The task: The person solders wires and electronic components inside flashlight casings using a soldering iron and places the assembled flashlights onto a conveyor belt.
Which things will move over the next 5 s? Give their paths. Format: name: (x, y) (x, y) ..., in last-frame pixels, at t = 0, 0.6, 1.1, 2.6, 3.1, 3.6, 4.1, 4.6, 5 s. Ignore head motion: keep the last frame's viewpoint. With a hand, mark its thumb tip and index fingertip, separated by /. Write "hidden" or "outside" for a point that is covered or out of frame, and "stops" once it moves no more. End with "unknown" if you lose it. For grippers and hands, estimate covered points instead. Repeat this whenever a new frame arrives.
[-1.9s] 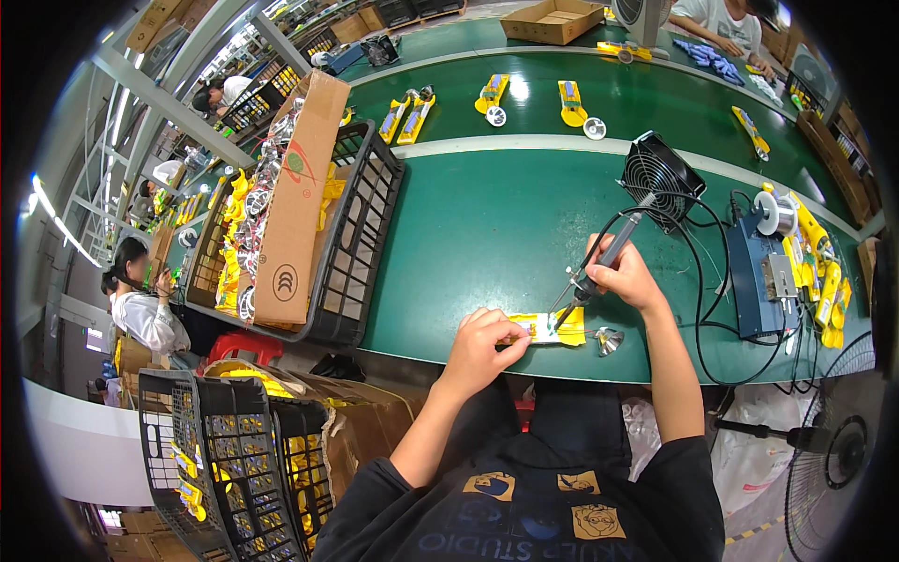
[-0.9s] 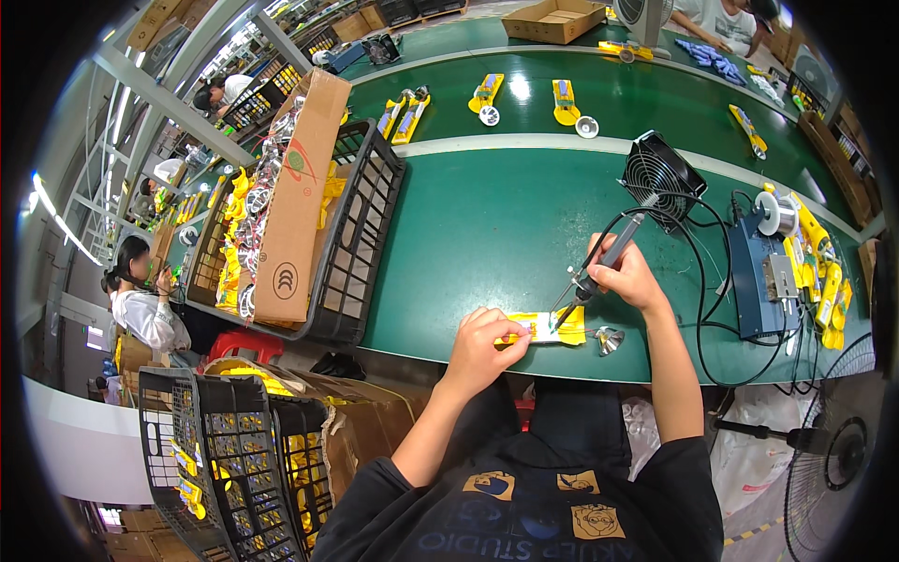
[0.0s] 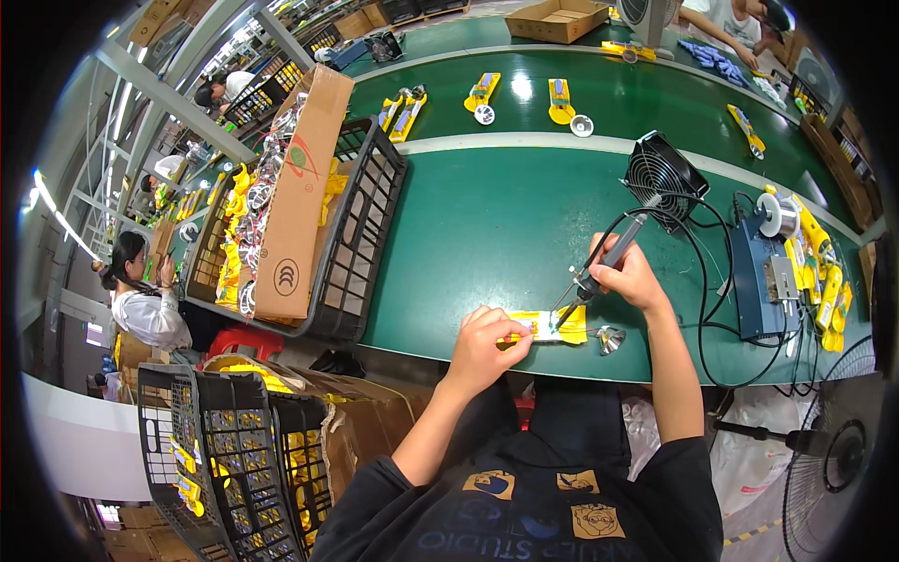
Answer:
grey soldering iron: (604, 266) (618, 250) (622, 241) (634, 248) (633, 245) (643, 224) (653, 222) stops
yellow flashlight casing with reflector: (544, 327) (544, 327) (543, 327) (474, 107) stops
yellow flashlight casing with reflector: (482, 93) (482, 93) (482, 93) (482, 93) (511, 46) (566, 299) (540, 301) (546, 334) (544, 328)
right hand: (591, 270)/(595, 263) (614, 240)/(618, 241) (617, 229)/(621, 228) (621, 236)/(630, 241) (620, 231)/(626, 236) (636, 210)/(637, 217) (645, 207)/(647, 213) (655, 209)/(656, 213) (655, 203)/(656, 208)

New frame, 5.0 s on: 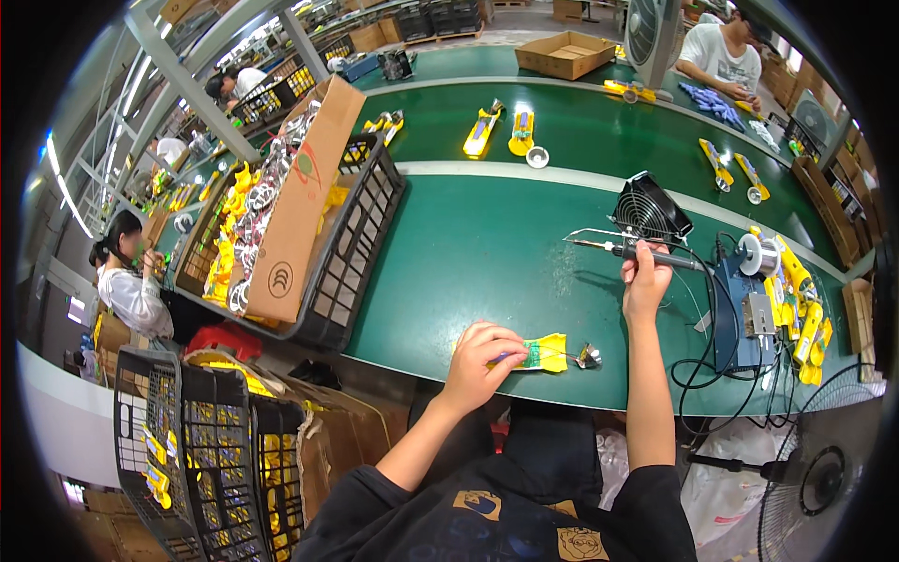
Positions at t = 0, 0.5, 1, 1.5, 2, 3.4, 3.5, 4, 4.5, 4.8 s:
grey soldering iron: (639, 254) (617, 276) (597, 296) (594, 298) (590, 301) (613, 363) stops
right hand: (642, 241)/(642, 246) (613, 266)/(614, 269) (591, 297)/(595, 295) (588, 299)/(592, 300) (581, 304)/(585, 302) (603, 355)/(606, 360) stops

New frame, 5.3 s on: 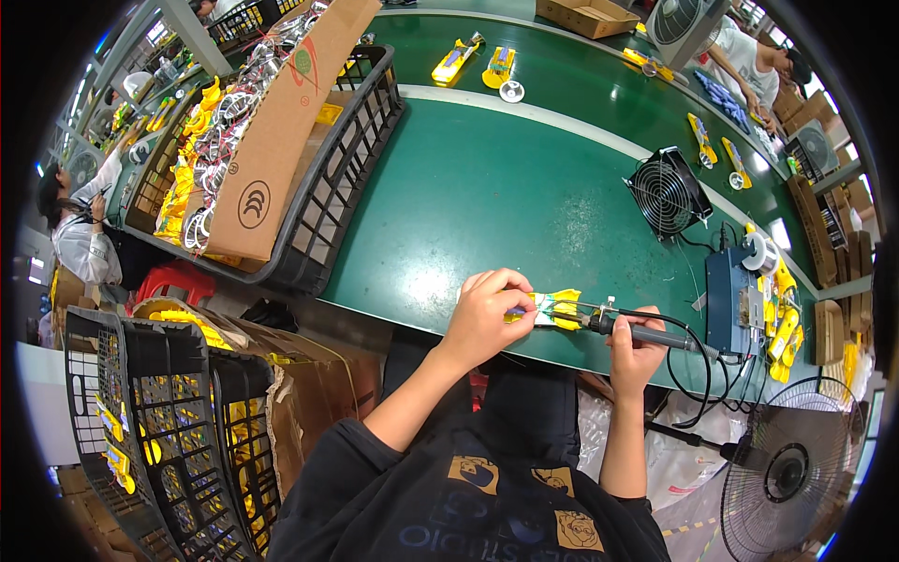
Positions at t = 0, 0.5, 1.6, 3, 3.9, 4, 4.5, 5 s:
grey soldering iron: (627, 330) (625, 330) (624, 331) (641, 335) (628, 335) (627, 335) (641, 337) (649, 345)
right hand: (618, 320)/(622, 322) (618, 319)/(624, 322) (620, 318)/(627, 323) (633, 323)/(639, 328) (623, 322)/(629, 325) (623, 322)/(629, 325) (636, 326)/(642, 328) (648, 332)/(652, 335)

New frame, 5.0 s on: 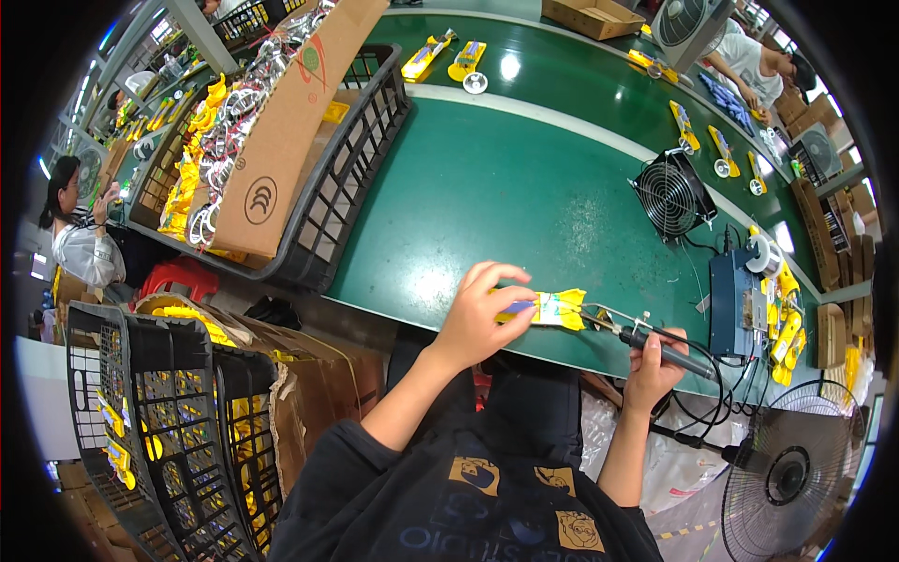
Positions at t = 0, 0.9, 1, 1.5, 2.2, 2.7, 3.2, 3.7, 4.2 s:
grey soldering iron: (655, 347) (655, 352) (650, 349) (639, 343) (636, 343) (634, 342) (633, 343) (660, 350) (645, 353)
left hand: (526, 307)/(528, 300) (525, 322)/(525, 316) stops
right hand: (654, 334)/(657, 338) (654, 339)/(660, 344) (649, 336)/(655, 341) (633, 333)/(641, 335) (631, 332)/(637, 334) (629, 333)/(635, 334) (628, 333)/(634, 334) (659, 336)/(662, 340) (646, 341)/(650, 344)

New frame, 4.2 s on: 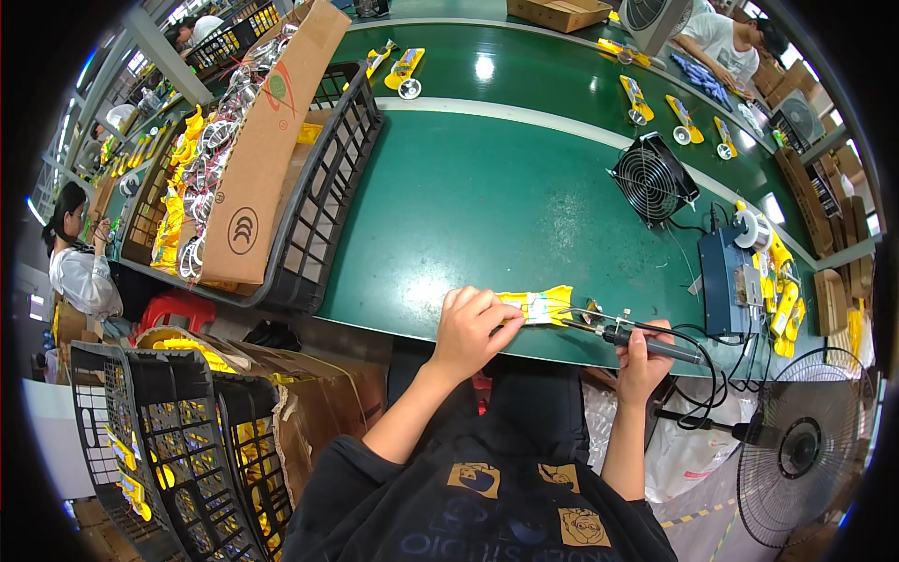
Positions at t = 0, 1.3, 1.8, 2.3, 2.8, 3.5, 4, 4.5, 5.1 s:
grey soldering iron: (638, 341) (624, 336) (624, 335) (631, 337) (639, 341) (659, 350) (643, 343) (642, 345) (632, 341)
right hand: (636, 329)/(641, 332) (618, 327)/(624, 327) (617, 326)/(625, 326) (626, 324)/(632, 328) (634, 330)/(640, 332) (666, 341)/(665, 341) (639, 339)/(653, 339) (640, 337)/(650, 338) (628, 335)/(642, 334)

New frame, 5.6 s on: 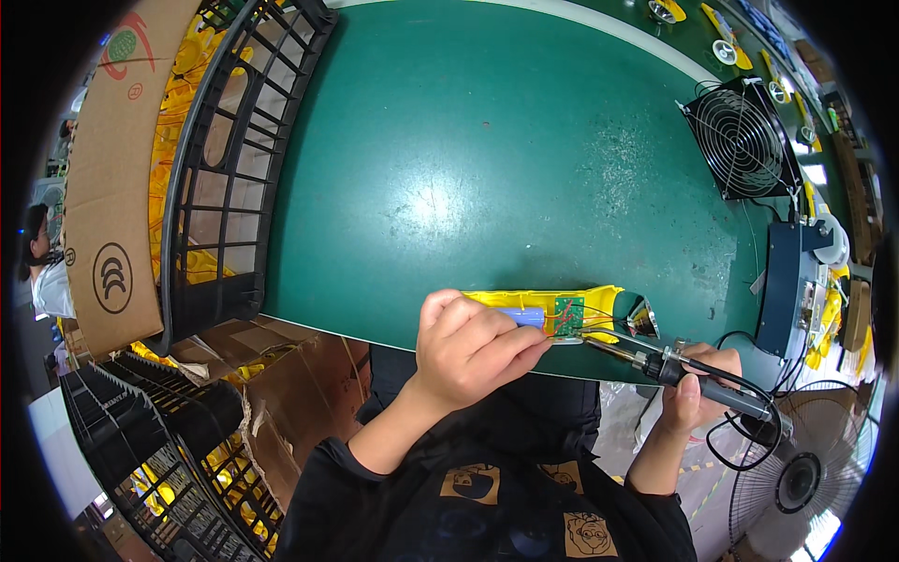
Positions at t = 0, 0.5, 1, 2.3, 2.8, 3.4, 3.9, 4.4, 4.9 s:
grey soldering iron: (684, 378) (688, 380) (702, 382) (697, 330) hidden hidden (728, 366) (742, 372) (736, 345)
yellow flashlight casing with reflector: (543, 313) (543, 313) (542, 312) outside outside stops
yellow flashlight casing with reflector: outside outside outside outside outside outside (534, 259) (568, 290) (578, 334)
right hand: (686, 376)/(697, 363) (692, 378)/(700, 362) (711, 379)/(714, 367) (725, 356)/(723, 351) (724, 333)/(722, 339) (751, 332)/(749, 334) (738, 362)/(739, 358) (756, 369)/(750, 367) (744, 336)/(741, 336)

